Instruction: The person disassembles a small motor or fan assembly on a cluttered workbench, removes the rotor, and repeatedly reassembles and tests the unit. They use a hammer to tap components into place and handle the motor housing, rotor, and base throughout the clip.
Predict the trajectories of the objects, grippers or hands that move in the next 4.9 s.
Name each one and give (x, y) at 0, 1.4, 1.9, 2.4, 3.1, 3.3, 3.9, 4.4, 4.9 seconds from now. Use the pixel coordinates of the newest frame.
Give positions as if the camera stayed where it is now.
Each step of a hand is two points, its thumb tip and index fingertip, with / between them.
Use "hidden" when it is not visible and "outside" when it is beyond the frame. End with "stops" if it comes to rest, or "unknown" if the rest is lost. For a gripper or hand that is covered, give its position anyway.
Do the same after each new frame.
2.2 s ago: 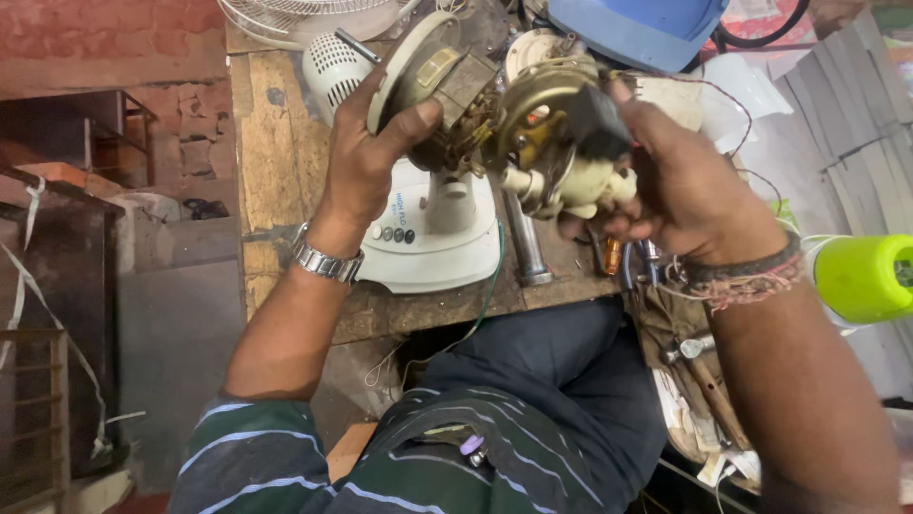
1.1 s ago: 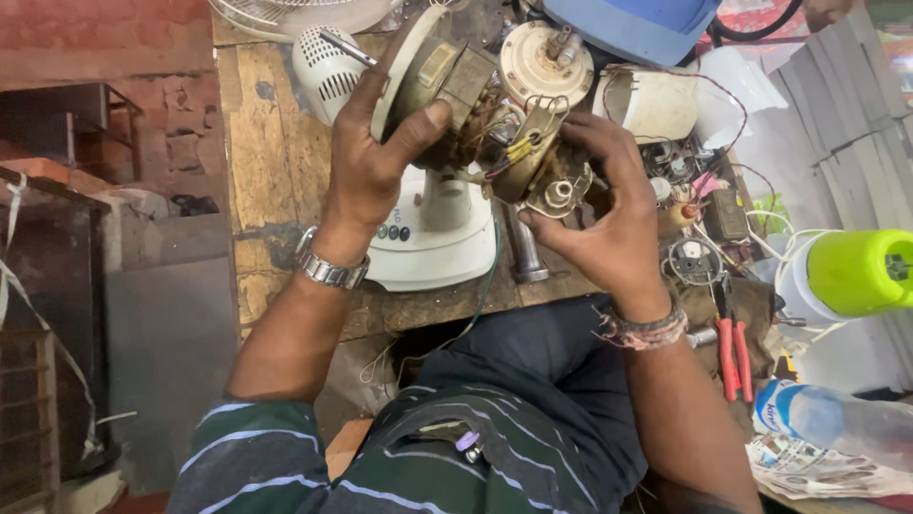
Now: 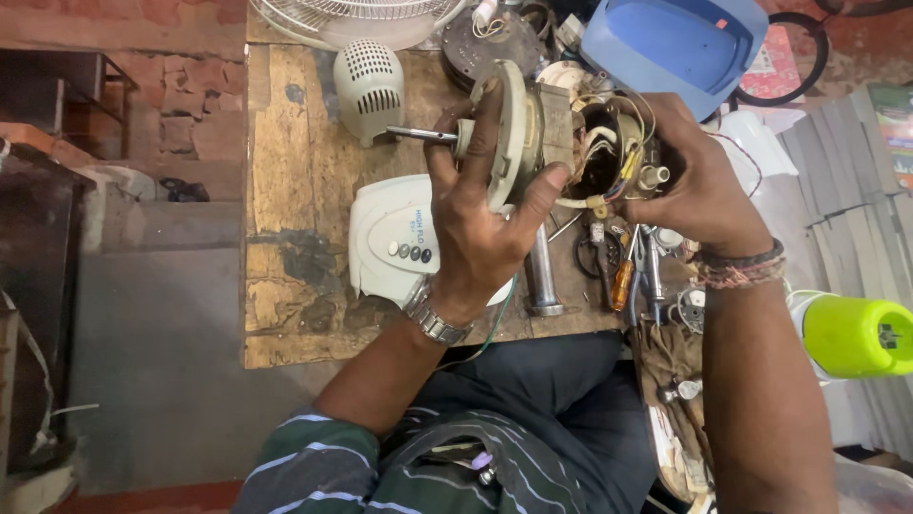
fan motor body with front plate and shaft: (531, 134) (523, 140) (527, 139) (530, 140) (569, 128) (569, 130) (557, 141) (555, 144) (557, 149)
motor rear cover with gearbox: (621, 154) (611, 181) (610, 168) (610, 168) (600, 136) (601, 138) (601, 136) (601, 142) (611, 155)
left hand: (561, 179)/(491, 97) (535, 172)/(488, 83) (542, 178)/(495, 80) (528, 186)/(449, 93) (572, 202)/(575, 126) (558, 183)/(577, 94) (559, 182)/(577, 115) (563, 176)/(589, 122) (552, 181)/(572, 135)
right hand: (617, 210)/(615, 104) (612, 218)/(652, 196) (601, 203)/(596, 185) (595, 212)/(625, 199) (579, 177)/(609, 176) (587, 168)/(600, 167) (588, 164)/(608, 162) (586, 178)/(609, 172) (610, 194)/(634, 188)

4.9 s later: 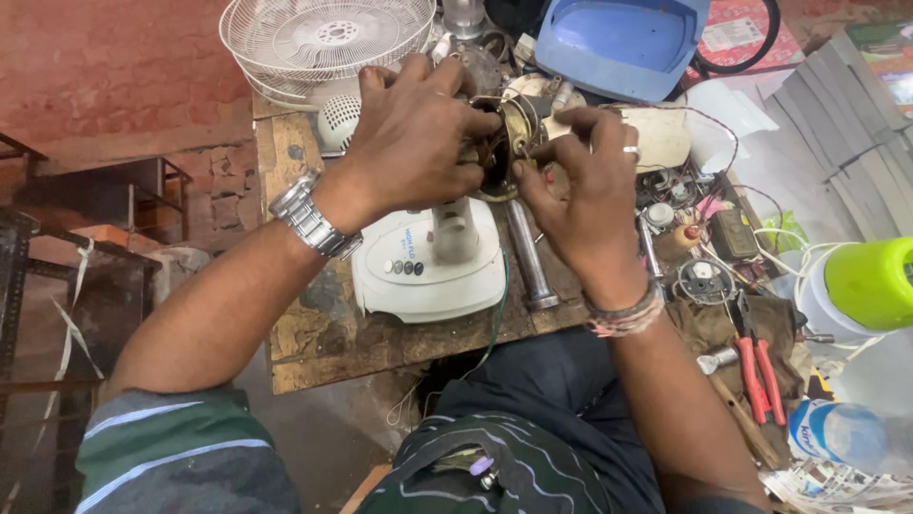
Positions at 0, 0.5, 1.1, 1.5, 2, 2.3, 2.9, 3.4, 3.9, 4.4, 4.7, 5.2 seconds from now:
fan motor body with front plate and shaft: (476, 143) (491, 119) (502, 151) (495, 145) (498, 157) (496, 160) (496, 163) (487, 159) (496, 164) (488, 168) (482, 173) (483, 148)
motor rear cover with gearbox: (519, 137) (522, 134) (521, 120) (517, 127) (522, 137) (519, 137) (519, 139) (529, 153) (529, 161) (524, 164) stops
left hand: (478, 171)/(488, 129) (505, 177)/(483, 143) (497, 180)/(507, 109) (496, 181)/(495, 77) (507, 188)/(496, 106) (497, 187)/(496, 110) (504, 193)/(494, 91) (500, 209)/(503, 128) (476, 148)/(485, 152) (486, 152)/(493, 146) (488, 151)/(491, 149) (485, 177)/(485, 157)
right hand: (529, 172)/(546, 161) (529, 166)/(538, 146) (529, 146)/(533, 134) (525, 144)/(532, 132) (527, 162)/(541, 160) (527, 166)/(534, 151) (528, 164)/(540, 166) (534, 203)/(551, 131) (505, 202)/(533, 116) (505, 197)/(532, 123) (499, 200)/(530, 121) (490, 214)/(524, 117)

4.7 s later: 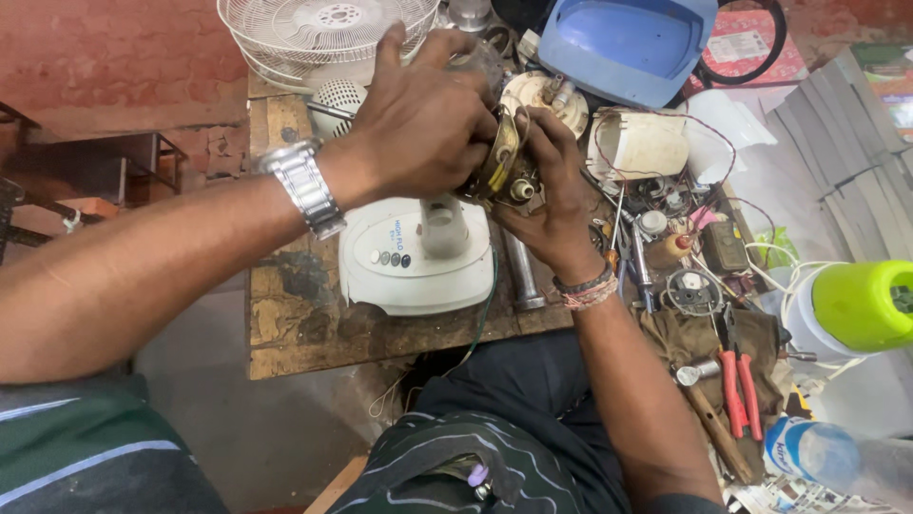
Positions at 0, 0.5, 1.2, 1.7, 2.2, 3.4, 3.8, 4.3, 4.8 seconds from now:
fan motor body with front plate and shaft: (471, 168) (472, 143) (471, 141) (478, 164) (478, 154) (469, 184) (483, 166) (478, 168) (428, 138)
left hand: (478, 146)/(481, 144) (473, 172)/(474, 151) (460, 192)/(475, 115) (480, 214)/(503, 107) (490, 210)/(480, 108) (480, 147)/(463, 151) (488, 207)/(503, 114) (493, 214)/(471, 109) (432, 121)/(391, 46)
right hand: (487, 197)/(521, 117) (477, 211)/(516, 113) (500, 175)/(501, 160) (526, 166)/(523, 163) (501, 202)/(517, 112) (504, 179)/(506, 149) (517, 163)/(514, 152) (514, 175)/(513, 155) (480, 216)/(509, 118)

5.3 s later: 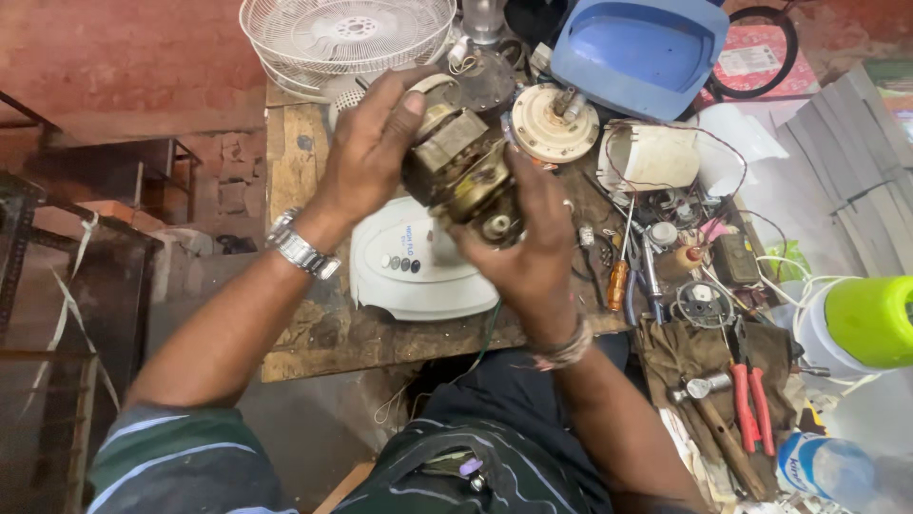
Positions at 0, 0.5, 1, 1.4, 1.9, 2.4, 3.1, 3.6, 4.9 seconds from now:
motor rear cover with gearbox: (485, 197) (478, 200) (466, 212) (475, 206) (480, 193) (487, 188) (484, 184) (484, 190) (492, 179)
left hand: (418, 96)/(443, 71) (409, 101)/(435, 78) (418, 105)/(452, 82) (420, 97)/(442, 69) (397, 99)/(427, 73) (425, 120)/(428, 71) (443, 125)/(428, 62) (450, 181)/(439, 63) (411, 110)/(431, 56)
right hand: (444, 232)/(511, 142) (456, 257)/(508, 150) (507, 171)/(501, 158) (468, 274)/(528, 175) (459, 232)/(498, 144) (455, 239)/(493, 128) (455, 218)/(497, 126) (511, 257)/(514, 132) (462, 224)/(506, 113)

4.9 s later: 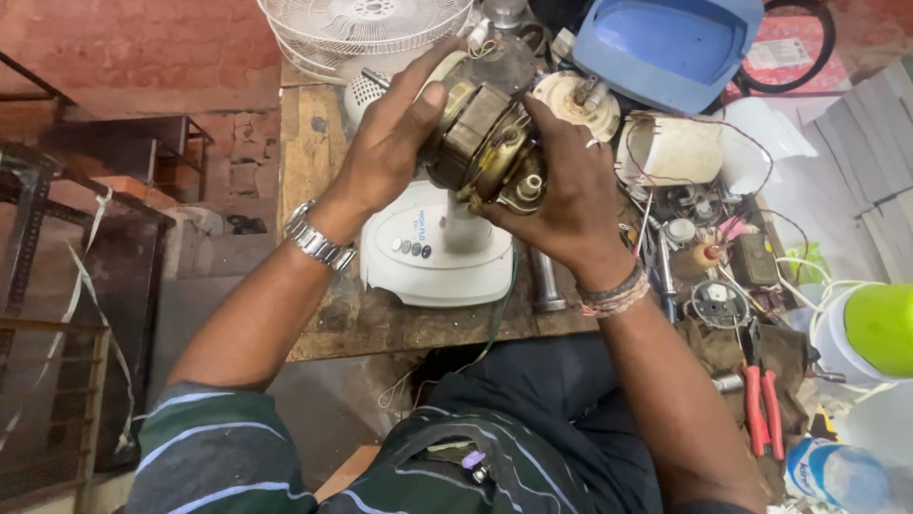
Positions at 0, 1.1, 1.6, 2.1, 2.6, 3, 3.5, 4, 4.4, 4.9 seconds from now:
fan motor body with front plate and shaft: (465, 120) (463, 113) (425, 94) (410, 64) (444, 84) (408, 79) (386, 92) (399, 59) (401, 9) (377, 31)
motor rear cover with gearbox: (514, 168) (498, 163) (468, 132) (441, 128) (503, 107) (476, 94) (420, 100) (460, 86) (466, 32) (443, 49)
white fan base with buttons: (437, 247) (437, 247) (437, 247) (437, 247) (437, 247) (436, 239) (431, 238) (431, 239) (423, 236) (409, 237)
ball-peen hammer with wooden handle: (730, 391) (730, 391) (730, 391) (730, 391) (730, 391) (730, 391) (730, 391) (714, 409) (764, 346) (498, 206)
left hand: (436, 93)/(458, 38) (484, 197)/(434, 50) (436, 120)/(414, 95) (425, 126)/(402, 41) (493, 119)/(400, 2) (467, 112)/(379, 24) (393, 103)/(390, 113) (447, 79)/(365, 11) (444, 12)/outside (424, 35)/outside
right hand: (479, 213)/(531, 100) (464, 204)/(526, 86) (572, 280)/(587, 269) (648, 308)/(660, 291) (524, 203)/(586, 144) (473, 136)/(527, 65) (684, 326)/(701, 307) (702, 425)/(730, 405) (726, 374)/(771, 346) (465, 219)/(462, 227)

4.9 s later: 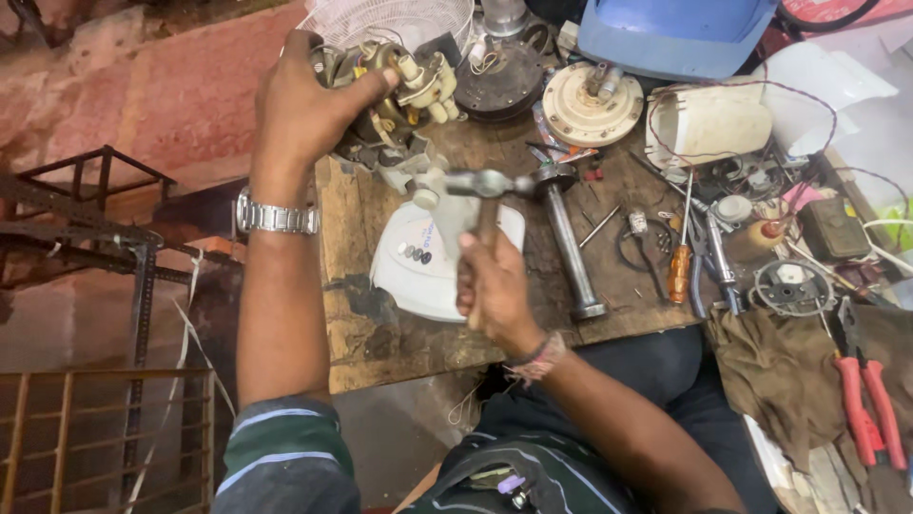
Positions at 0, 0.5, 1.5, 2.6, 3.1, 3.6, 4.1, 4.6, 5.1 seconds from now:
fan motor body with front plate and shaft: (348, 83) (355, 74) (334, 117) (342, 124) (334, 125) (327, 127) (329, 144) (356, 142) (347, 140)
motor rear cover with gearbox: (414, 83) (423, 77) (401, 115) (353, 183) (367, 179) (373, 177) (399, 136) (403, 93) (373, 99)
white fan base with buttons: (435, 260) (434, 264) (416, 252) (426, 256) (421, 260) (418, 256) (405, 260) stops
ball-peen hammer with wooden handle: (486, 226) (427, 206) (460, 250) (498, 245) (444, 181) (491, 186) (645, 270) (552, 278) hidden
left hand: (389, 76)/(323, 37) (399, 67)/(330, 40) (380, 116)/(313, 75) (316, 187)/(315, 83) (339, 184)/(324, 83) (352, 186)/(317, 83) (344, 171)/(266, 116) (322, 184)/(324, 167) (315, 183)/(327, 160)
right hand: (467, 240)/(467, 248) (419, 234)/(409, 201) (482, 221)/(458, 237) (489, 247)/(480, 242) (440, 205)/(449, 181) (485, 207)/(495, 190) (657, 295)/(655, 273) (400, 187)/(423, 43) (341, 171)/(366, 75)

